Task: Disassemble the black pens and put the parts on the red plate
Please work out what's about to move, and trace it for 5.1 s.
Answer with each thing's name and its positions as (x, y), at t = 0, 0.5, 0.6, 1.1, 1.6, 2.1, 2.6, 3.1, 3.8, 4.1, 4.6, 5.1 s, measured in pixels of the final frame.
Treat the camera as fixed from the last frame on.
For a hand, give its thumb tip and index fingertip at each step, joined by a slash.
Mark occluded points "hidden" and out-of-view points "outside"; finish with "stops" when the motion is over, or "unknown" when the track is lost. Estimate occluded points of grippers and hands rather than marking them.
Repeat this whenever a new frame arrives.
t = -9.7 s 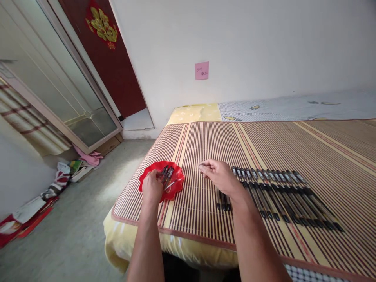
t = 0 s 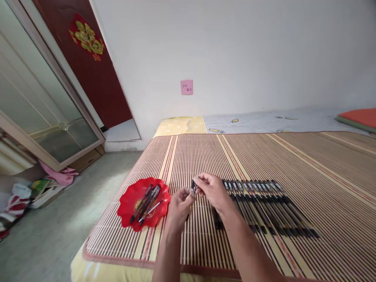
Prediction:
black pen barrel: (190, 193) (196, 191) (194, 189) (196, 192) (202, 193) (202, 194) (206, 192) (209, 191) stops
pen refill with tip: (194, 189) (206, 185) (206, 185) (212, 180) (229, 169) (228, 172) (215, 177) hidden hidden hidden hidden hidden
left hand: (197, 192)/(193, 196) (203, 192)/(200, 195) (202, 191)/(200, 195) (196, 187)/(202, 195) (202, 191)/(208, 199) (204, 193)/(209, 201) (205, 192)/(212, 201) (206, 190)/(213, 201) (207, 191)/(213, 200) stops
right hand: (191, 176)/(195, 183) (211, 169)/(209, 175) (211, 169)/(207, 173) (219, 164)/(215, 166) (242, 159)/(237, 160) (240, 158)/(234, 157) (218, 169)/(210, 165) (216, 173)/(206, 171) (214, 175)/(207, 178) (218, 170)/(208, 169) (216, 171)/(207, 172) (216, 171)/(207, 174)

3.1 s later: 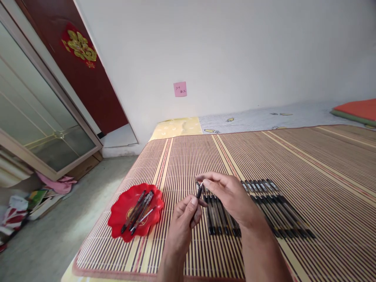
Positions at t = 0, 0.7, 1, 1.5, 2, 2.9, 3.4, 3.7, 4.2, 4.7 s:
black pen barrel: (197, 197) (198, 198) (198, 197) (199, 196) (197, 196) (199, 197) (199, 199) (202, 202) (188, 195) (174, 193)
left hand: (195, 197)/(203, 207) (196, 197)/(204, 206) (197, 196)/(205, 206) (198, 197)/(204, 204) (198, 197)/(205, 204) (199, 198)/(206, 204) (202, 199)/(207, 203) (208, 202)/(209, 199) (192, 195)/(189, 195) (175, 190)/(178, 191)
right hand: (203, 179)/(194, 176) (201, 180)/(195, 183) (206, 175)/(197, 174) (203, 176)/(196, 177) (203, 177)/(196, 179) (204, 177)/(197, 179) (201, 178)/(196, 182) (201, 178)/(198, 185) (201, 175)/(196, 178) (201, 192)/(193, 189)

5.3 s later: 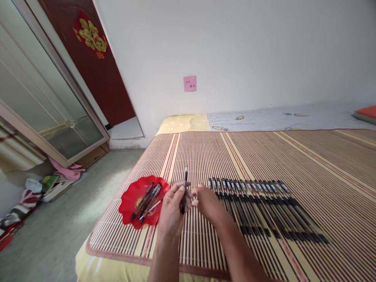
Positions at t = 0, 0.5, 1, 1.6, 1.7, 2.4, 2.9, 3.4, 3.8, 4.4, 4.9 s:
black pen barrel: (184, 190) (188, 190) (197, 190) (204, 190) (203, 190) (204, 192) (159, 193) (150, 200) (148, 200) hidden hidden
clear and black pen cap: (194, 196) (197, 187) (220, 169) (217, 175) (216, 177) (210, 175) (169, 181) (158, 189) (156, 190) hidden hidden
left hand: (188, 185)/(187, 185) (192, 188)/(189, 185) (201, 192)/(198, 188) (206, 194)/(204, 190) (206, 194)/(204, 191) (208, 192)/(204, 193) (165, 191)/(164, 193) (152, 202)/(151, 203) (152, 200)/(149, 204) (165, 191)/(163, 195) (210, 205)/(204, 191)
right hand: (197, 203)/(193, 201) (197, 187)/(196, 188) (214, 169)/(213, 167) (213, 174)/(210, 176) (211, 176)/(209, 179) (200, 181)/(207, 191) (205, 177)/(203, 175) (201, 181)/(199, 180) (201, 182)/(198, 181) (236, 160)/(232, 161) (260, 156)/(255, 159)

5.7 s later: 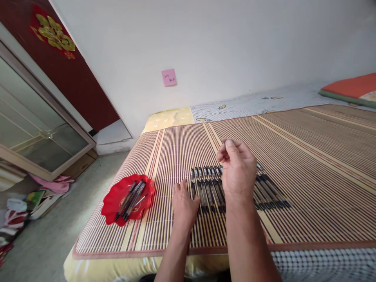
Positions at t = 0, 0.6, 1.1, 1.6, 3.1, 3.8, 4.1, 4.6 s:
black pen barrel: (194, 194) (180, 198) (177, 192) (176, 192) (171, 180) (174, 181) (173, 181) (176, 183)
pen refill with tip: hidden (176, 195) (175, 194) (177, 191) (191, 160) (196, 155) (196, 156) (194, 160)
left hand: (194, 196)/(186, 180) (180, 195)/(174, 190) (175, 196)/(174, 197) (176, 195)/(175, 196) (171, 183)/(175, 183) (175, 186)/(176, 184) stops
right hand: (227, 140)/(223, 143) (220, 141)/(216, 143) (217, 142)/(213, 144) (214, 143)/(212, 145) (202, 145)/(201, 148) (210, 142)/(209, 145) (209, 143)/(207, 145) (205, 145)/(203, 145)

